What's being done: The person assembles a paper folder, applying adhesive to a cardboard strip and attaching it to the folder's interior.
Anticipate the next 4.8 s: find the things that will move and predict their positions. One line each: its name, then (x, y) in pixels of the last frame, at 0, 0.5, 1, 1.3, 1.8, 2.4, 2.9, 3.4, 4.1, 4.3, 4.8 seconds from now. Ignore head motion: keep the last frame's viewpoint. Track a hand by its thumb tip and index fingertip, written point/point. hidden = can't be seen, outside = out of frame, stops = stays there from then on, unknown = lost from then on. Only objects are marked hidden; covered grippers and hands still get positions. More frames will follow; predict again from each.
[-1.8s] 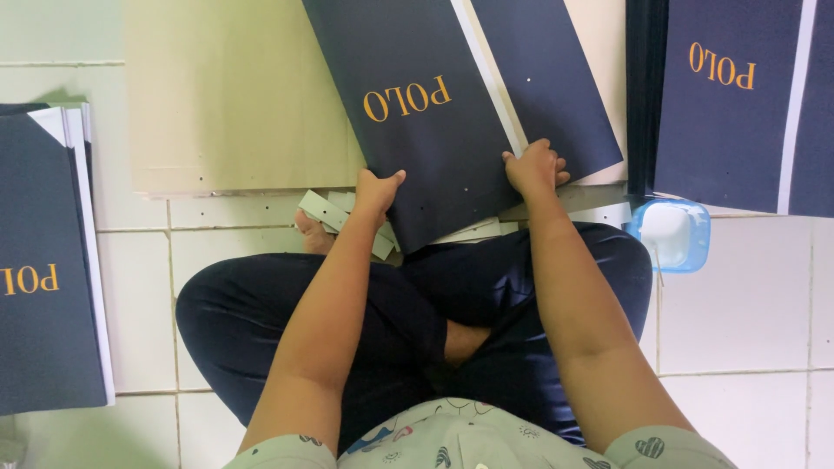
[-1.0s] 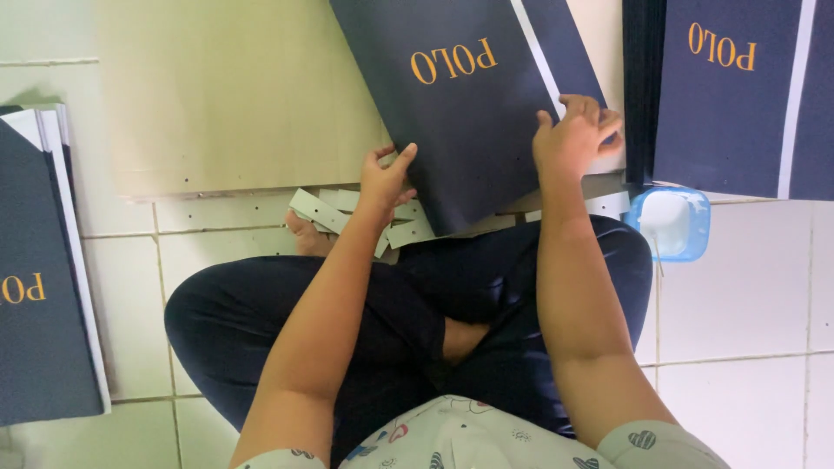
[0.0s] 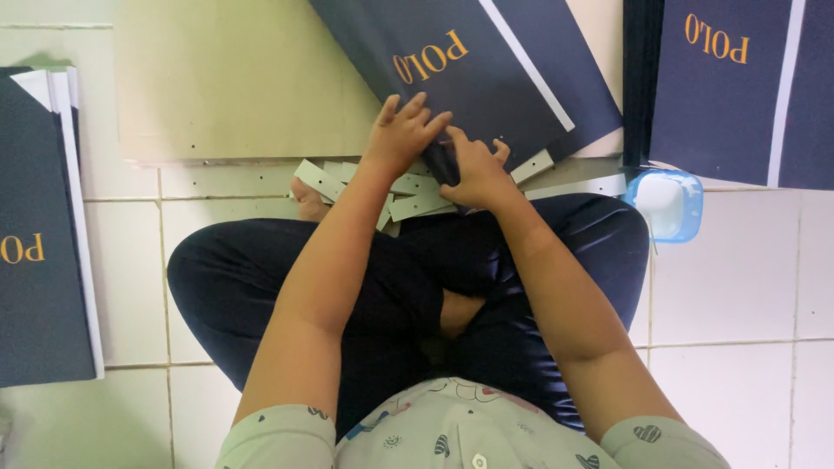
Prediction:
navy POLO paper folder: (463, 72) (371, 84) (365, 85) (393, 75) (421, 71) (419, 75) (409, 70) (413, 76) (424, 59) (426, 62) (437, 67)
left hand: (428, 126)/(443, 122) (396, 140)/(398, 120) (410, 155)/(433, 125) (425, 143)/(449, 109) (425, 124)/(454, 105) (434, 133)/(447, 105) (419, 118)/(435, 93) (517, 121)/(528, 90) (538, 125)/(538, 110) (532, 127)/(533, 122) (483, 114)/(484, 120)
right hand: (443, 190)/(447, 130) (497, 176)/(506, 110) (525, 125)/(527, 104) (551, 133)/(564, 109) (565, 119)/(570, 117) (582, 117)/(573, 107) (552, 133)/(559, 121) (569, 108)/(559, 111) (552, 119)/(552, 129) (542, 123)/(543, 126) (575, 127)/(548, 136)

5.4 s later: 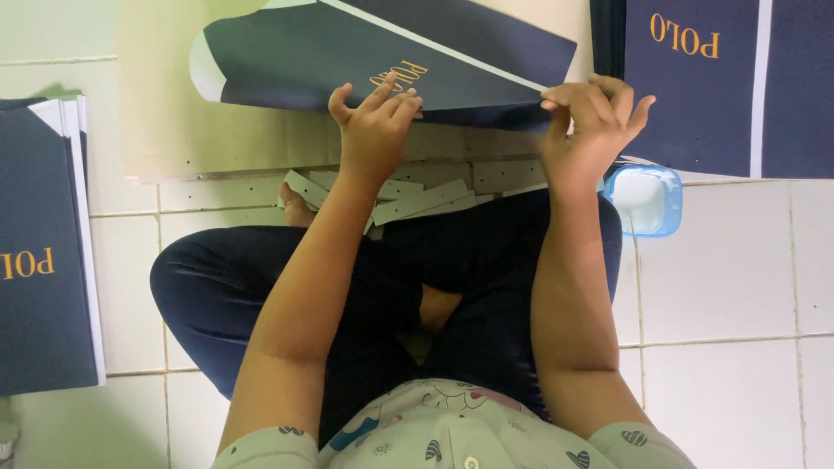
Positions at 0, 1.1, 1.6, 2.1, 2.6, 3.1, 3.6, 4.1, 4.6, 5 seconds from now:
navy POLO paper folder: (397, 65) (401, 78) (392, 86) (379, 79) (374, 87) (308, 86) (371, 95) (366, 91) (360, 91) (377, 89)
left hand: (400, 100)/(415, 108) (283, 105)/(310, 106) (218, 94)/(228, 102) (337, 86)/(328, 56) (231, 106)/(260, 108) (390, 122)/(324, 134) (304, 134)/(295, 139) (326, 161)/(312, 176) (311, 154)/(303, 165) (339, 148)/(319, 151)
right hand: (566, 107)/(542, 100) (530, 86)/(507, 101) (527, 94)/(503, 98) (507, 95)/(484, 103) (529, 101)/(512, 98) (404, 111)/(410, 121) (405, 150)/(416, 147) (523, 97)/(551, 84) (503, 93)/(526, 76) (493, 117)/(515, 82)

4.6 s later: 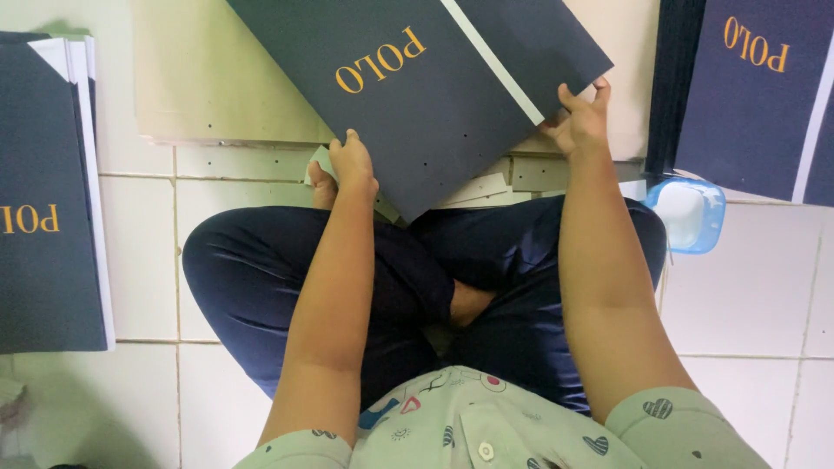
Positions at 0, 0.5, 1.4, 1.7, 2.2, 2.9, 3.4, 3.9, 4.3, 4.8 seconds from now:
navy POLO paper folder: (417, 76) (429, 73) (801, 141) (759, 107) (744, 125) (736, 120) (732, 118) (750, 115) (760, 80) (760, 80)
left hand: (347, 134)/(333, 144) (381, 132)/(353, 131) (764, 111)/(748, 66) (722, 80)/(712, 69) (695, 111)/(724, 65) (676, 122)/(659, 58) (680, 125)/(663, 57) (692, 114)/(640, 66) (491, 153)/(490, 142) (393, 159)/(389, 138)
right hand: (560, 90)/(586, 73) (544, 113)/(572, 78) outside outside (774, 169)/(774, 144) (771, 180)/(810, 196) (781, 183)/(809, 193) (773, 178)/(792, 159) (707, 107)/(695, 91) (450, 163)/(443, 130)

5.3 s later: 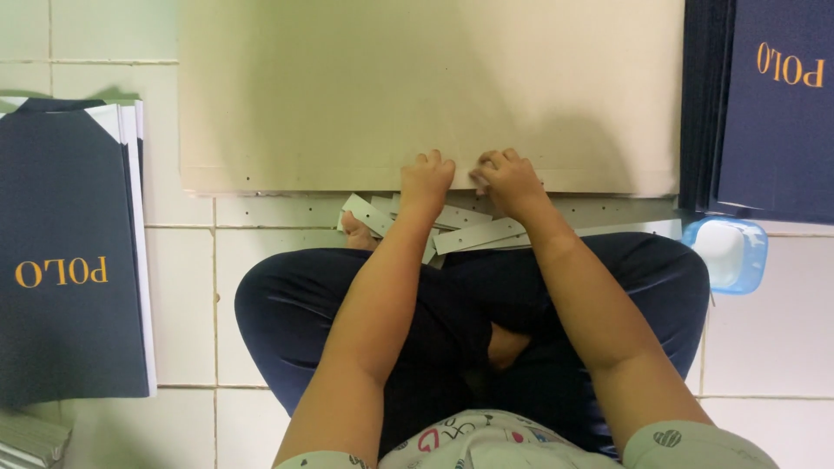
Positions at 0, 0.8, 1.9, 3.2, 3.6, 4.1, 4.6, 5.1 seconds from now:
large cream paper sheet: (430, 89) (421, 99) (423, 114) (424, 123) (423, 108) stops
white cardboard strip with holes: hidden hidden hidden (462, 235) (506, 194) (507, 169) (474, 142) (475, 147)
white cardboard strip with holes: hidden hidden hidden (465, 237) (509, 194) (525, 151) (522, 179) (519, 192)
left hand: (431, 189)/(442, 180) (459, 177)/(462, 173) (441, 183)/(443, 190) (440, 200)/(443, 195) (485, 198)/(482, 173) (511, 186)/(501, 153) (487, 146)/(463, 131) (487, 151)/(464, 136)
right hand: (485, 188)/(478, 175) (478, 190)/(477, 194) (473, 196)/(483, 198) (468, 248)/(465, 223) (502, 189)/(512, 162) (528, 141)/(525, 132) (506, 191)/(504, 170) (502, 206)/(497, 185)

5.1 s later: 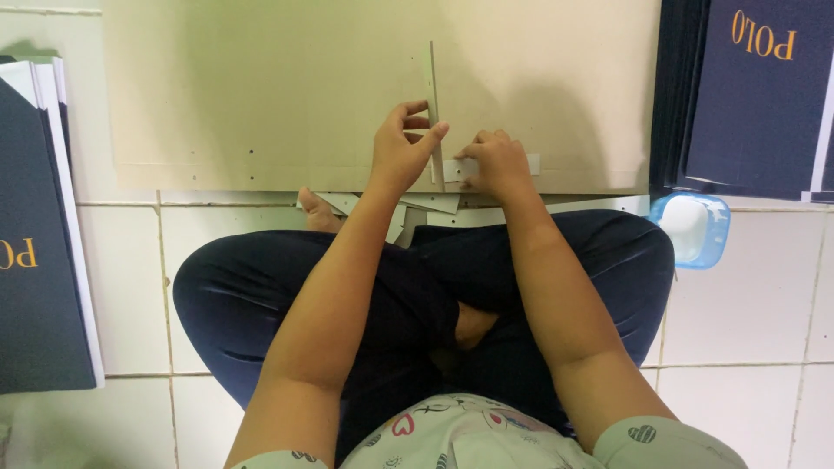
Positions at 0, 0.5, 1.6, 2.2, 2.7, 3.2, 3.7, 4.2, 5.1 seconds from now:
white cardboard strip with holes: (435, 117) (439, 139) (467, 170) (494, 164) (619, 278) (664, 299) (673, 334) (672, 315) (669, 325)
thin glue applicator stick: hidden hidden hidden hidden (689, 259) (689, 259) (720, 249) (726, 217) (741, 209)
left hand: (446, 121)/(424, 105) (451, 157)/(437, 127) (438, 178)/(441, 161) (448, 163)/(451, 165) (549, 265)/(563, 258) (610, 278)/(611, 246) (625, 294)/(622, 291) (611, 292)/(605, 290) (613, 282)/(597, 286)
right hand: (467, 181)/(462, 159) (445, 169)/(449, 137) (480, 172)/(475, 153) (495, 165)/(493, 164) (678, 279)/(662, 277) (711, 301)/(740, 284) (727, 256)/(731, 252) (735, 224)/(730, 222) (756, 205)/(752, 218)

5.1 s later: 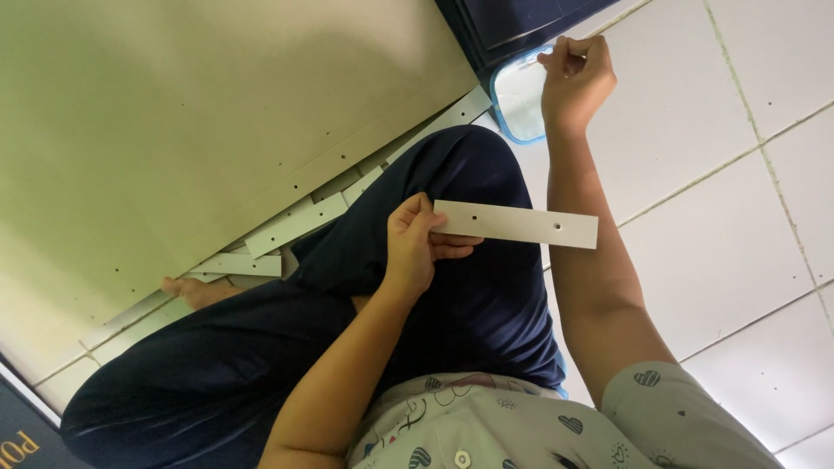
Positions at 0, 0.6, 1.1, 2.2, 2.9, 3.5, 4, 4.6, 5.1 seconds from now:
white cardboard strip with holes: (515, 224) (497, 190) (501, 179) (505, 190) (501, 192) (499, 195) (497, 194) (507, 190) (507, 190)
thin glue applicator stick: (542, 56) (566, 51) (632, 84) (518, 199) (535, 182) (517, 206) (519, 205) (544, 179) (543, 187)
left hand: (444, 213)/(426, 228) (440, 216)/(437, 220) (445, 217)/(444, 198) (451, 226)/(454, 208) stops
right hand: (561, 39)/(565, 55) (599, 52)/(593, 63) (714, 87)/(695, 109) (558, 173)/(565, 189) (564, 165)/(571, 183) (545, 184)/(554, 198) (542, 185)/(555, 198) (582, 177)/(593, 208) (583, 184)/(605, 188)

